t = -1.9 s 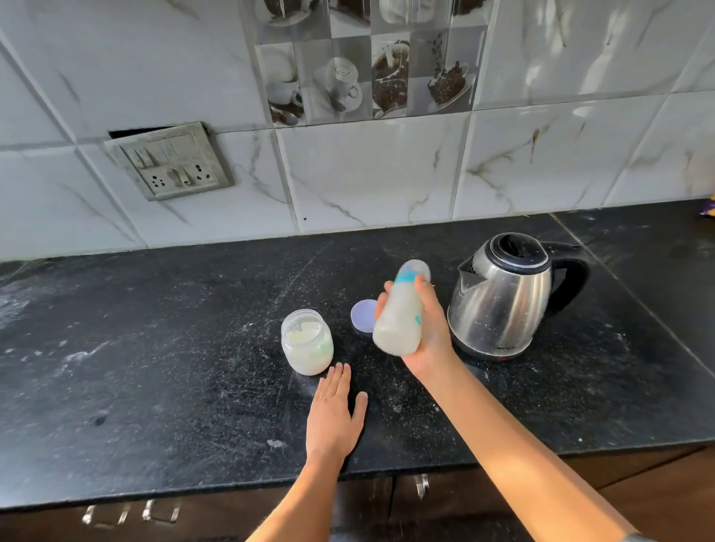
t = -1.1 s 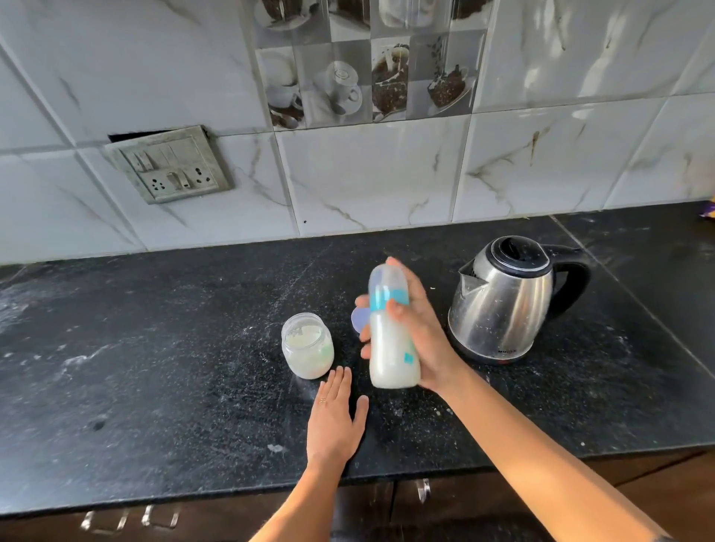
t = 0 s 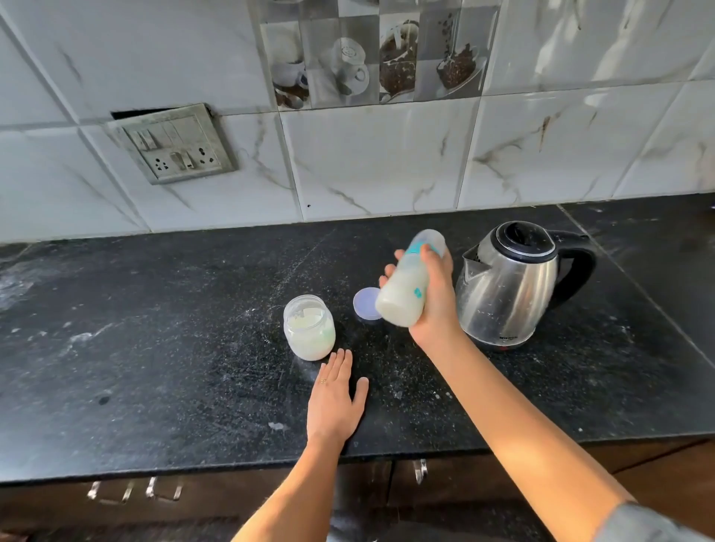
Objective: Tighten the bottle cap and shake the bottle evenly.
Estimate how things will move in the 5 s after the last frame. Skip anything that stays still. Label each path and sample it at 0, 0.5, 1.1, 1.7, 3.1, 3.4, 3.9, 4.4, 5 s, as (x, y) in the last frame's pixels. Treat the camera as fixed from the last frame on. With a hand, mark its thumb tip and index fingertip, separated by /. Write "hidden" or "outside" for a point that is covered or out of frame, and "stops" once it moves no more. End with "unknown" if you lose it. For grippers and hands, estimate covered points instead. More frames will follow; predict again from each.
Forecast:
baby bottle with blue collar: (410, 279) (388, 322) (404, 292) (415, 270) (424, 270) (424, 275) (401, 312) (410, 289) (399, 312)
right hand: (412, 246)/(413, 237) (376, 292)/(376, 258) (407, 256)/(402, 246) (418, 238)/(418, 229) (434, 234)/(425, 227) (430, 241)/(428, 233) (397, 280)/(395, 248) (407, 256)/(407, 239) (389, 281)/(385, 251)

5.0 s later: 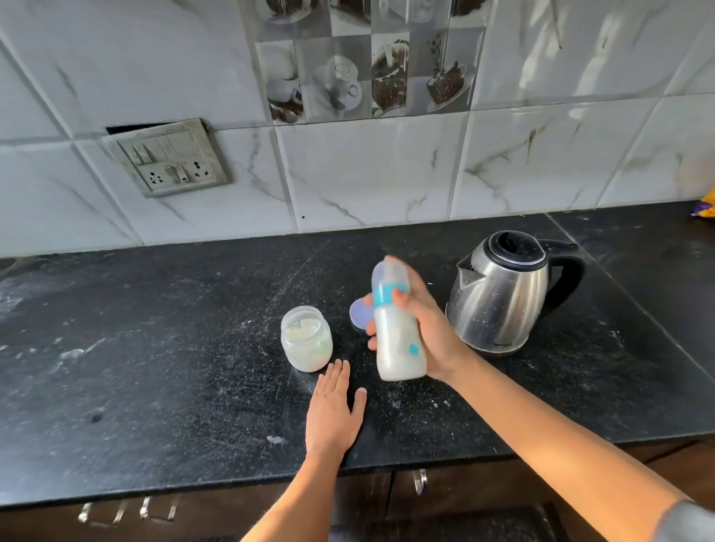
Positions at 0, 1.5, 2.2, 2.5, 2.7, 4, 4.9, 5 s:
baby bottle with blue collar: (397, 322) (406, 265) (404, 278) (411, 288) (410, 282) (391, 265) (406, 271) (399, 256)
right hand: (387, 291)/(382, 262) (417, 228)/(398, 239) (403, 241)/(373, 250) (410, 256)/(378, 259) (413, 252)/(377, 258) (408, 235)/(383, 233) (404, 245)/(371, 232) (411, 236)/(374, 230)

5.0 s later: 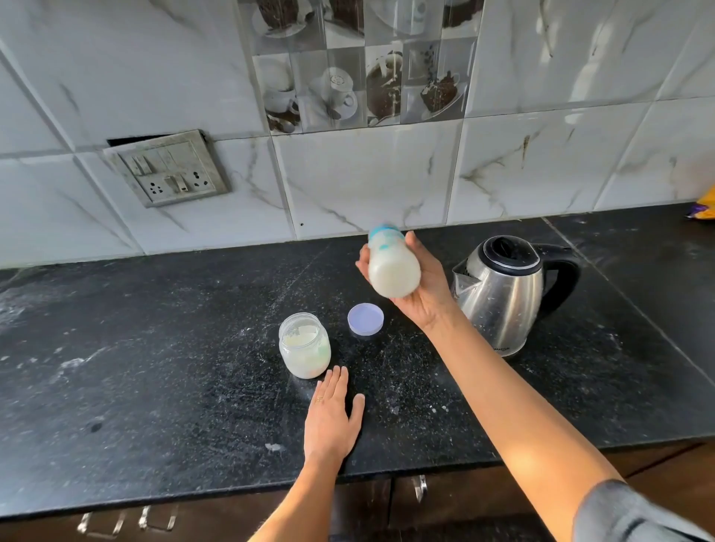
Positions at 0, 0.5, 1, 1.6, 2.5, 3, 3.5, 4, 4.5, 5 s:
baby bottle with blue collar: (392, 263) (396, 271) (402, 285) (397, 277) (394, 279) (395, 281) (390, 270) (379, 276) (385, 276) (381, 284)
right hand: (403, 242)/(368, 237) (400, 252)/(370, 229) (397, 267)/(377, 216) (397, 269)/(379, 221) (392, 267)/(377, 221) (390, 264)/(380, 212) (386, 257)/(380, 217) (380, 269)/(372, 228) (384, 271)/(378, 236) (380, 283)/(369, 240)

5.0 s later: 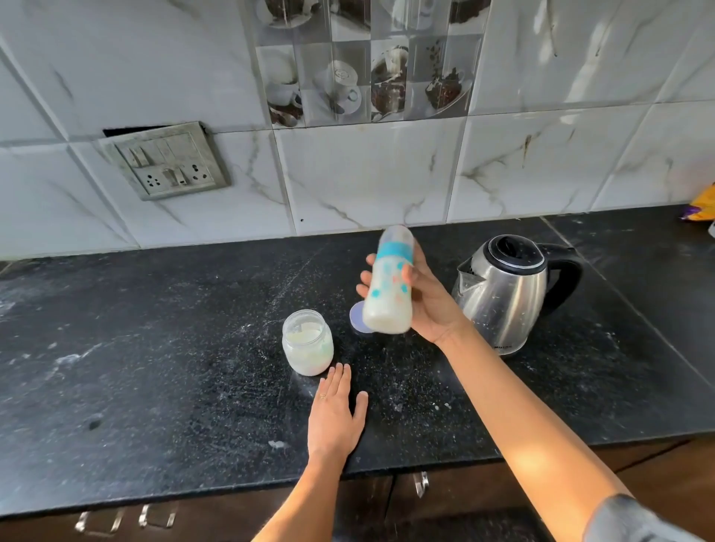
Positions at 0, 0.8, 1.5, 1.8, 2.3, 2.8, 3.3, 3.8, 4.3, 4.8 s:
baby bottle with blue collar: (391, 283) (391, 287) (388, 284) (398, 287) (393, 270) (394, 275) (410, 282) (408, 307) (407, 301) (410, 296)
right hand: (392, 281)/(379, 238) (393, 283)/(385, 245) (395, 277)/(376, 236) (389, 273)/(371, 236) (402, 237)/(389, 250) (400, 258)/(374, 242) (406, 263)/(385, 236) (397, 281)/(381, 239) (399, 289)/(384, 243) (410, 272)/(388, 250)

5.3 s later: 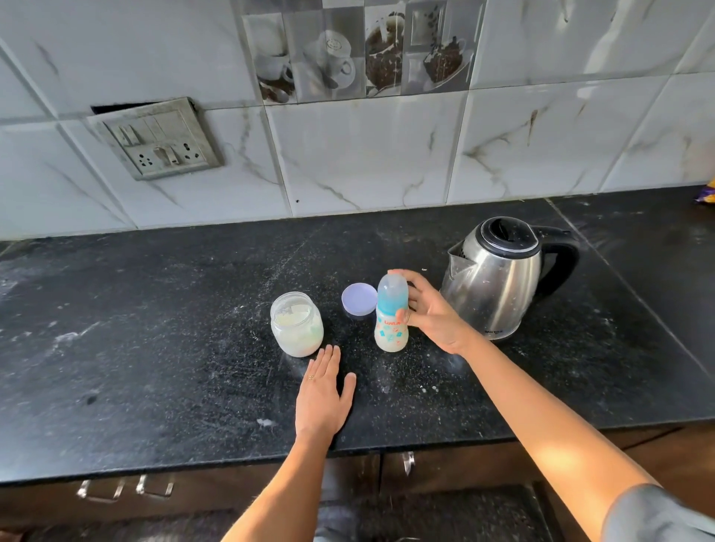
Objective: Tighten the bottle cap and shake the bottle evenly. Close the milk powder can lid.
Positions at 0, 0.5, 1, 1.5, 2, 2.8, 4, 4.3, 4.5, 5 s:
baby bottle with blue collar: (392, 314) (391, 335) (383, 334) stops
round lavender lid: (359, 300) (359, 300) (359, 300) (352, 296) (299, 278) (286, 332) (287, 340) (285, 332) stops
clear milk powder jar: (296, 325) (296, 325) (296, 325) (296, 325) (292, 323) (289, 348) (294, 352) (296, 346) stops
left hand: (349, 371)/(333, 343) (349, 370)/(332, 342) (310, 358)/(266, 345) (303, 347)/(260, 308) (304, 339)/(284, 299) (304, 368)/(284, 322) (302, 370)/(288, 328) (300, 370)/(289, 324) (300, 367)/(287, 324) (309, 366)/(286, 324)
right hand: (389, 317)/(387, 279) (389, 343)/(385, 307) (342, 298)/(348, 260) (338, 313)/(347, 284) (278, 281)/(310, 264) (290, 355)/(282, 331) (308, 343)/(265, 342) (267, 340)/(317, 324) (286, 356)/(267, 322) (277, 353)/(296, 324)

